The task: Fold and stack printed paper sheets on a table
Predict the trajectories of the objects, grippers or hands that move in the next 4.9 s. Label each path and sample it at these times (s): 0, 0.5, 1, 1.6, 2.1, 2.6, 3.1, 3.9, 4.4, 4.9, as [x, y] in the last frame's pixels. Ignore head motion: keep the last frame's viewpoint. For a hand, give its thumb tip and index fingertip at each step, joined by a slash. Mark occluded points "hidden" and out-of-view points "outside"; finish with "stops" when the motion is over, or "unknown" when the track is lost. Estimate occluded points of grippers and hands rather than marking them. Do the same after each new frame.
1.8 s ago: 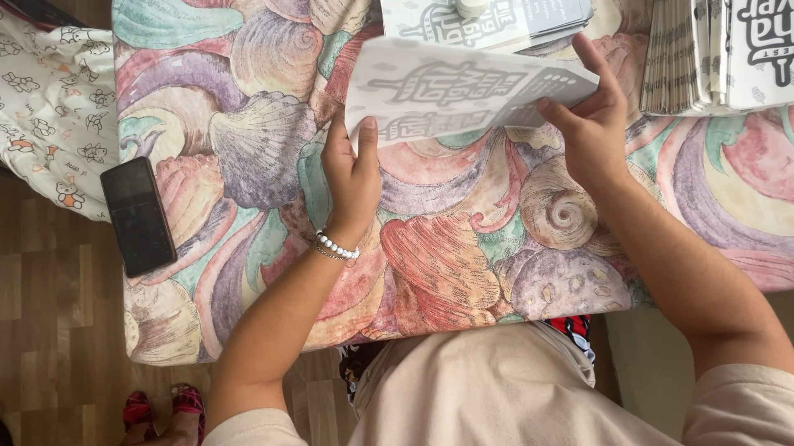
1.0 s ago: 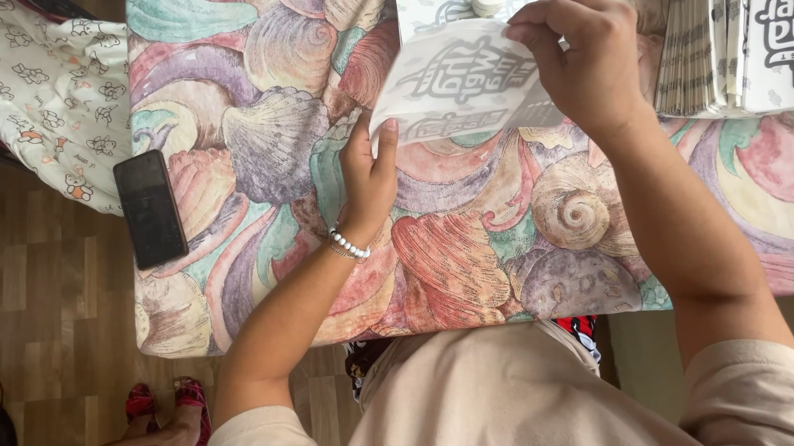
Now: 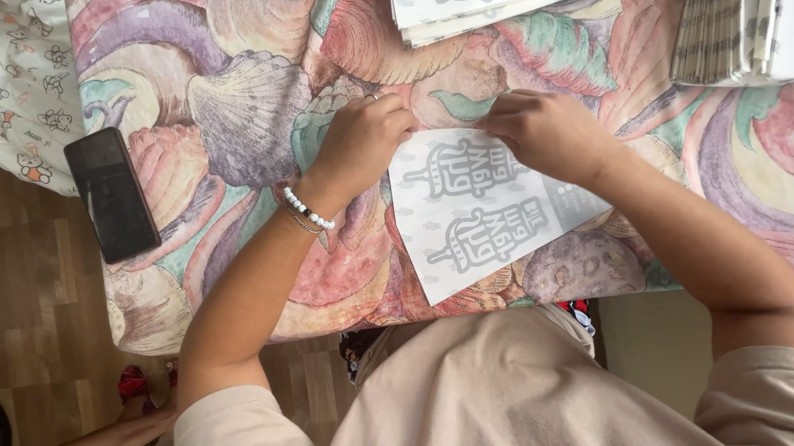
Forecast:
left hand: [408, 133]/[412, 131] [408, 132]/[415, 128] [396, 129]/[397, 143] [408, 132]/[403, 149] [393, 144]/[404, 143] [413, 162]/[434, 132] [420, 166]/[435, 133] [419, 162]/[468, 129] [430, 167]/[474, 134] [435, 170]/[457, 134]
right hand: [487, 135]/[488, 136] [524, 118]/[470, 123] [504, 136]/[470, 129] [498, 136]/[436, 133] [487, 139]/[426, 134] [489, 140]/[432, 132] [590, 124]/[538, 125] [583, 135]/[523, 130] [567, 136]/[500, 129] [613, 160]/[581, 135]

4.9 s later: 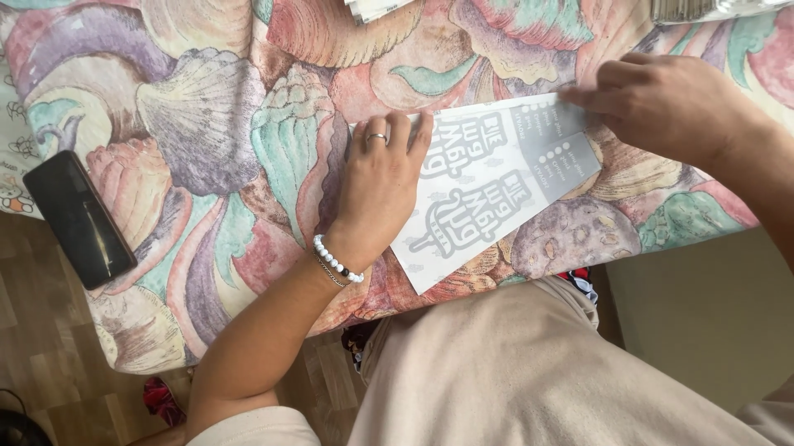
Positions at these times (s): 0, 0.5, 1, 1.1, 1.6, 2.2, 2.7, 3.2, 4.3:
printed white shawarma wrapper paper: [471, 183] [471, 187] [474, 187] [470, 186] [461, 181] [461, 181] [461, 187] [460, 186] [554, 103]
left hand: [406, 155]/[424, 113] [395, 148]/[414, 119] [395, 152]/[421, 124] [398, 153]/[421, 120] [392, 152]/[403, 126] [394, 160]/[409, 122] [402, 165]/[418, 121] [476, 141]/[467, 103] [364, 262]/[416, 140]
right hand: [596, 120]/[559, 97] [473, 133]/[461, 121] [487, 127]/[482, 130] [444, 137]/[439, 135] [572, 118]/[572, 119] [507, 119]/[504, 119] [428, 148]/[429, 137] [558, 110]/[561, 114] [655, 46]/[658, 17]

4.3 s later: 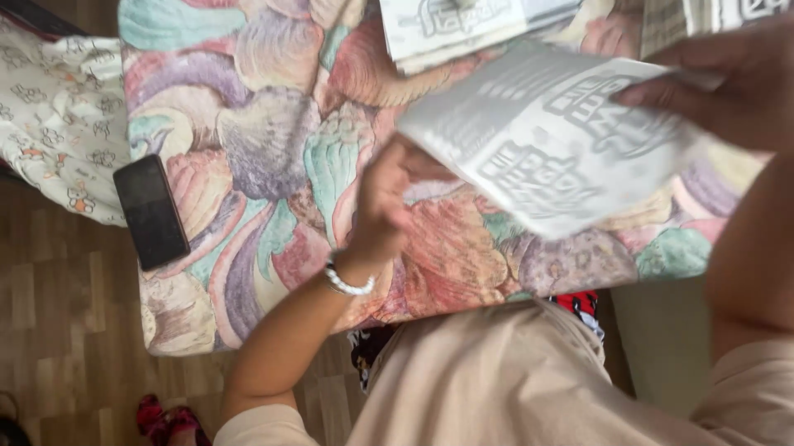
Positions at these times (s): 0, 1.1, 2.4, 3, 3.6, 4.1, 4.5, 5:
printed white shawarma wrapper paper: [552, 136] [513, 159] [531, 180] [531, 176] [531, 178] [533, 175] [529, 178] [535, 171]
left hand: [400, 221]/[442, 148] [406, 164]/[414, 156] [439, 225]/[441, 218] [435, 224]/[440, 223] [438, 225]/[441, 221] [440, 225]/[444, 226] [442, 224]/[446, 226] [436, 220]/[449, 214]
right hand: [627, 96]/[628, 76] [491, 211]/[495, 224] [480, 220]/[483, 221] [520, 215]/[505, 211] [541, 210]/[538, 206] [498, 218]/[490, 213] [542, 208]/[542, 206] [467, 186]/[461, 180]

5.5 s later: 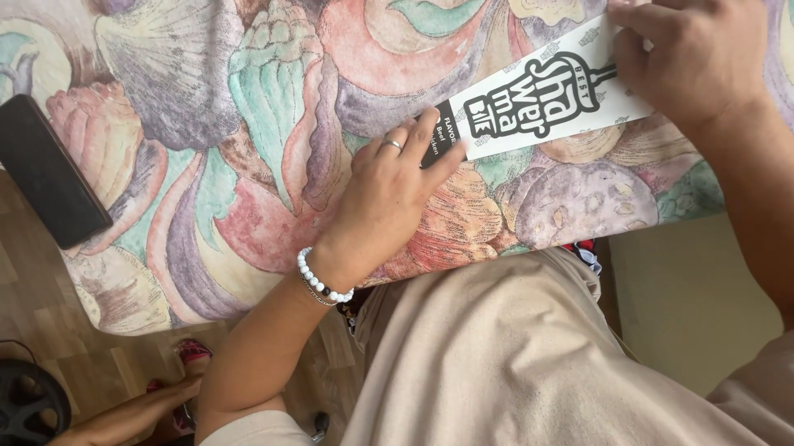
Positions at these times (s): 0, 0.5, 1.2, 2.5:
left hand: [398, 175]/[460, 140] [405, 181]/[482, 146] [417, 182]/[482, 148] [476, 139]/[451, 91]
right hand: [649, 17]/[615, 18] [601, 141]/[583, 146] [561, 56]/[541, 49] outside/[624, 12]

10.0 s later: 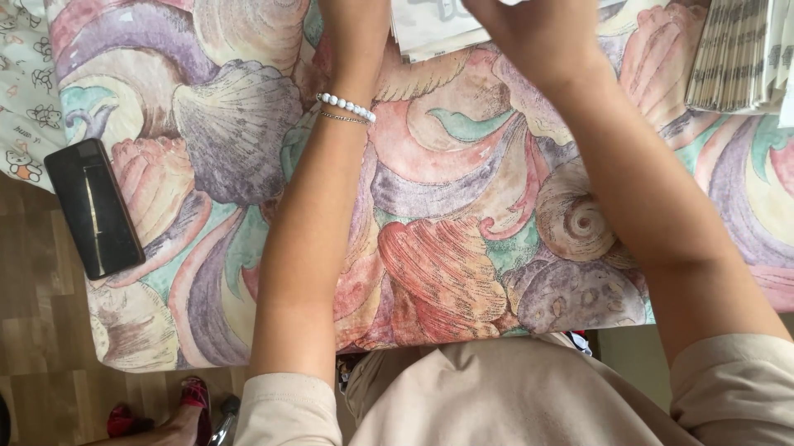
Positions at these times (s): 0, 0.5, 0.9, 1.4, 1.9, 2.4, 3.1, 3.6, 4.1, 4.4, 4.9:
bunch of printed white wrapper sheets: hidden [442, 9] [473, 58] [462, 51] [442, 59] [457, 61] [466, 69] [471, 63] [483, 68] [485, 62] [498, 56]

